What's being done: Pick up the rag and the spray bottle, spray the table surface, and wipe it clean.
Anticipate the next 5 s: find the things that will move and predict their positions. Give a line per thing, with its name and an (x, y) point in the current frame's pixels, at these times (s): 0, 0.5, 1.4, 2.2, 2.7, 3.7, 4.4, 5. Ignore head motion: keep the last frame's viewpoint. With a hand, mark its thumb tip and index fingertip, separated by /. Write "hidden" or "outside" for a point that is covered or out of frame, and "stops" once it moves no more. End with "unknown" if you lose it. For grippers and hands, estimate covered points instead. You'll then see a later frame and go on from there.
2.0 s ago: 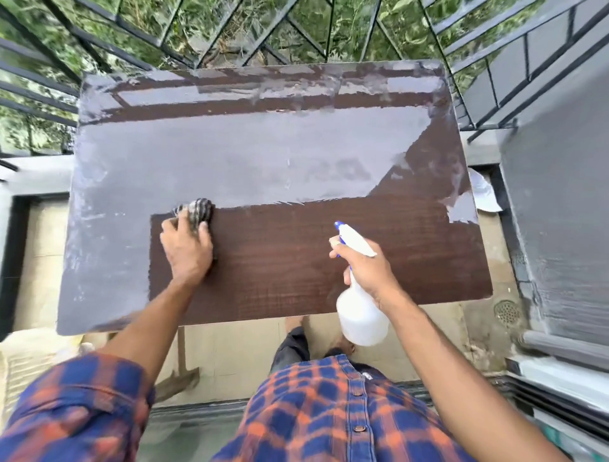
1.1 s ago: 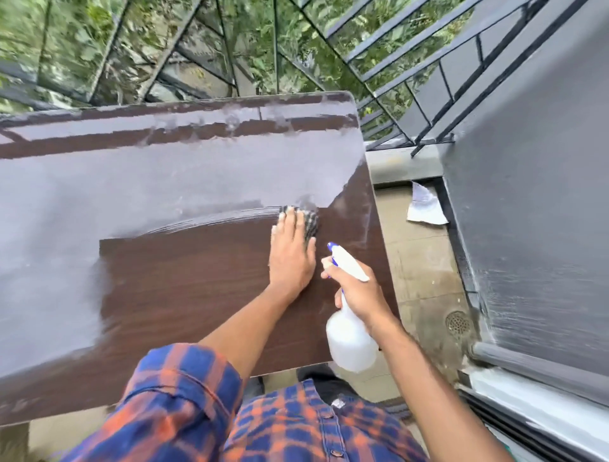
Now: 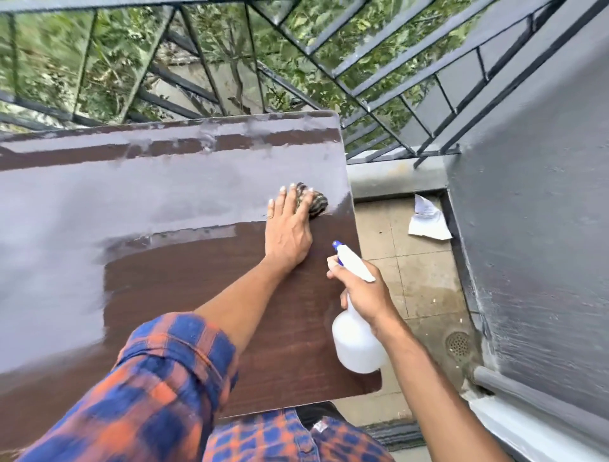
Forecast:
striped dark rag: (310, 201) (134, 208) (126, 127) (327, 111) (364, 155) (173, 152) (209, 190) (367, 214)
white spray bottle with blue nozzle: (357, 324) (250, 314) (200, 252) (327, 244) (346, 261) (230, 265) (259, 309) (368, 330)
left hand: (301, 219)/(307, 193) (130, 226)/(119, 206) (129, 139)/(110, 125) (329, 125)/(319, 107) (359, 166)/(360, 154) (169, 168)/(162, 153) (222, 207)/(202, 191) (363, 234)/(356, 215)
right hand: (331, 264)/(330, 268) (226, 259)/(226, 263) (175, 200)/(175, 205) (322, 184)/(318, 183) (346, 195)/(341, 196) (219, 196)/(215, 202) (240, 240)/(236, 241) (362, 257)/(357, 253)

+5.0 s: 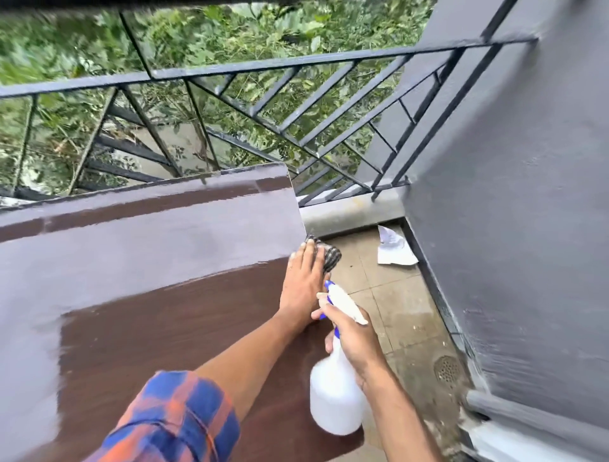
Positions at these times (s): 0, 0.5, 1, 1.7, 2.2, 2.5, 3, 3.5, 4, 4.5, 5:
striped dark rag: (326, 254) (333, 291) (169, 285) (51, 351) (247, 318) (320, 318) (328, 362) (74, 403) outside (264, 391) (360, 418)
white spray bottle with blue nozzle: (337, 379) (316, 411) (228, 454) outside outside outside outside outside outside outside outside
left hand: (325, 276)/(317, 256) (326, 308)/(328, 285) (166, 307)/(158, 285) (74, 372)/(42, 357) (253, 342)/(236, 312) (319, 345)/(311, 310) (318, 390)/(319, 348) (81, 433)/(61, 410) outside (284, 423)/(257, 387) (346, 461)/(357, 429)
right hand: (322, 300)/(316, 297) (295, 323)/(288, 326) (203, 356)/(196, 360) (72, 451)/(76, 447) (224, 407)/(220, 403) (312, 391)/(306, 386) (301, 430)/(292, 431) outside outside (305, 446)/(302, 435) (364, 456)/(359, 455)

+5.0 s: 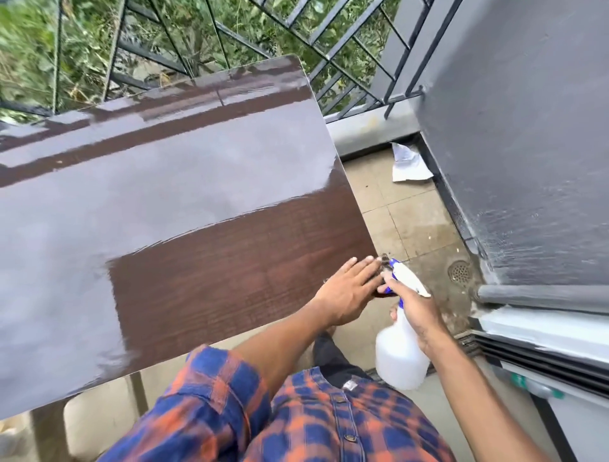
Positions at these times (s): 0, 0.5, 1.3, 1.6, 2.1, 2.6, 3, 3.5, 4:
striped dark rag: (381, 263) (306, 317) outside outside (38, 305) (155, 245) (74, 247) outside outside
white spray bottle with blue nozzle: (402, 341) (324, 355) (95, 424) (85, 426) (116, 388) (159, 331) (127, 339) (26, 361) outside
left hand: (371, 294)/(379, 272) (290, 330)/(304, 301) outside outside (50, 321)/(31, 308) (159, 279)/(155, 250) (77, 267)/(66, 249) outside outside
right hand: (386, 275)/(381, 276) (305, 293)/(300, 293) (42, 384)/(47, 388) (33, 386)/(39, 389) (70, 342)/(77, 345) (119, 282)/(124, 288) (83, 295)/(87, 299) outside outside

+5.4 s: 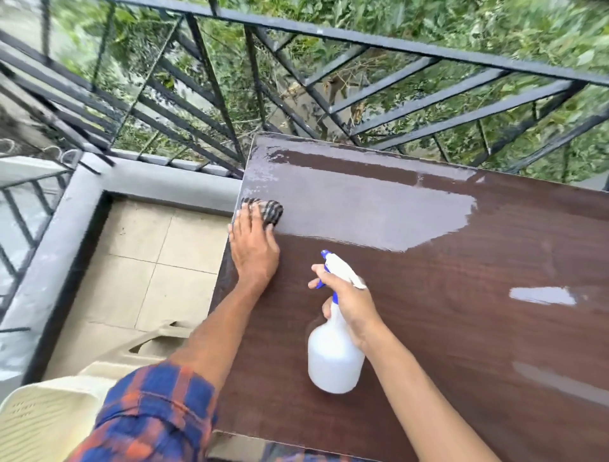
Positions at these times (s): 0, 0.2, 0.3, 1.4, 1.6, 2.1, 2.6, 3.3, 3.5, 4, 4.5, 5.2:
striped dark rag: (266, 211) (263, 190) (264, 176) (475, 206) (482, 244) (449, 311) (449, 402) (401, 417) (396, 408) outside (326, 386) (314, 379)
white spray bottle with blue nozzle: (335, 342) (324, 328) (325, 313) (449, 337) (446, 354) (457, 395) outside outside outside outside outside outside
left hand: (268, 229)/(253, 209) (266, 208)/(250, 189) (266, 191)/(251, 172) (466, 218)/(473, 193) (469, 256)/(479, 236) (434, 335)/(447, 311) (433, 428)/(443, 390) (379, 428)/(399, 407) (380, 426)/(392, 398) outside (316, 410)/(320, 378) (325, 402)/(306, 374)
right hand: (316, 268)/(315, 261) (305, 255)/(302, 251) (306, 242)/(302, 243) (458, 270)/(457, 264) (467, 285)/(464, 280) (482, 321)/(473, 312) (506, 411)/(495, 397) (514, 458)/(502, 435) outside/(514, 441) outside outside/(504, 448) outside

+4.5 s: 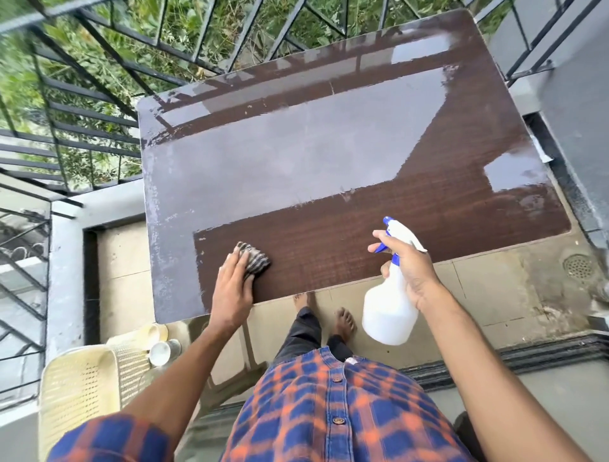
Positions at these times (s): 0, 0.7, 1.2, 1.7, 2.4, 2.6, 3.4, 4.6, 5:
striped dark rag: (252, 258) (242, 257) (322, 238) (180, 246) (243, 272) (263, 269) (156, 208) (203, 225) (264, 196)
white spray bottle with blue nozzle: (390, 296) (348, 325) (368, 316) (309, 309) (307, 308) (309, 308) (230, 274) (241, 300) (298, 295)
left hand: (249, 277)/(247, 255) (256, 270)/(235, 257) (319, 256)/(314, 234) (189, 260)/(169, 250) (256, 286)/(236, 271) (265, 286)/(255, 266) (162, 221)/(147, 207) (204, 241)/(196, 222) (263, 214)/(257, 192)
right hand: (379, 233)/(377, 230) (310, 273)/(308, 278) (337, 258)/(336, 265) (265, 266)/(266, 273) (268, 260)/(270, 267) (270, 260)/(270, 266) (199, 231)/(201, 237) (215, 250)/(214, 255) (271, 242)/(268, 247)

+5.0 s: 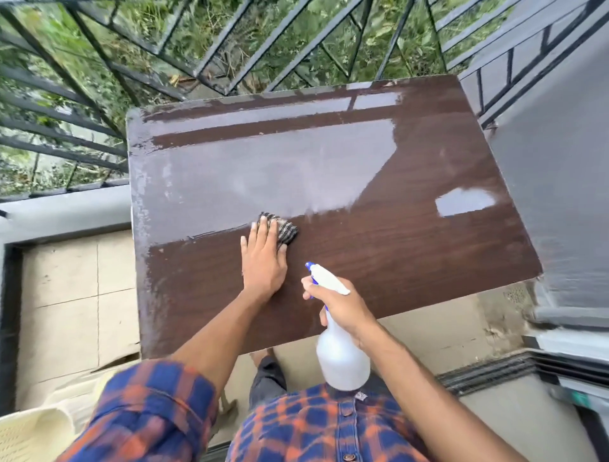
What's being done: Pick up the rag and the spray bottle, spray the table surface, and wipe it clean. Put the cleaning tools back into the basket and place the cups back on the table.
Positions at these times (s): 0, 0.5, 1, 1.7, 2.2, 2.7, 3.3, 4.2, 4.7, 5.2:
striped dark rag: (281, 229) (381, 244) (396, 305) (212, 326) (106, 397) outside outside outside stops
white spray bottle with blue nozzle: (341, 344) (443, 320) (449, 339) (370, 353) (226, 394) outside outside outside stops
clear drinking glass: (134, 442) (134, 442) (134, 442) (134, 442) (134, 442) (134, 442) (134, 442) (134, 442) (131, 447) (134, 456)
left hand: (280, 247)/(272, 223) (382, 263)/(379, 238) (390, 318)/(398, 293) (219, 348)/(203, 323) (109, 405)/(98, 401) outside outside outside outside outside
right hand: (308, 285)/(303, 289) (411, 264)/(407, 268) (410, 289)/(406, 291) (320, 311)/(319, 316) (165, 366)/(169, 368) outside outside (109, 455)/(100, 438) (150, 451)/(110, 449) outside/(108, 459)

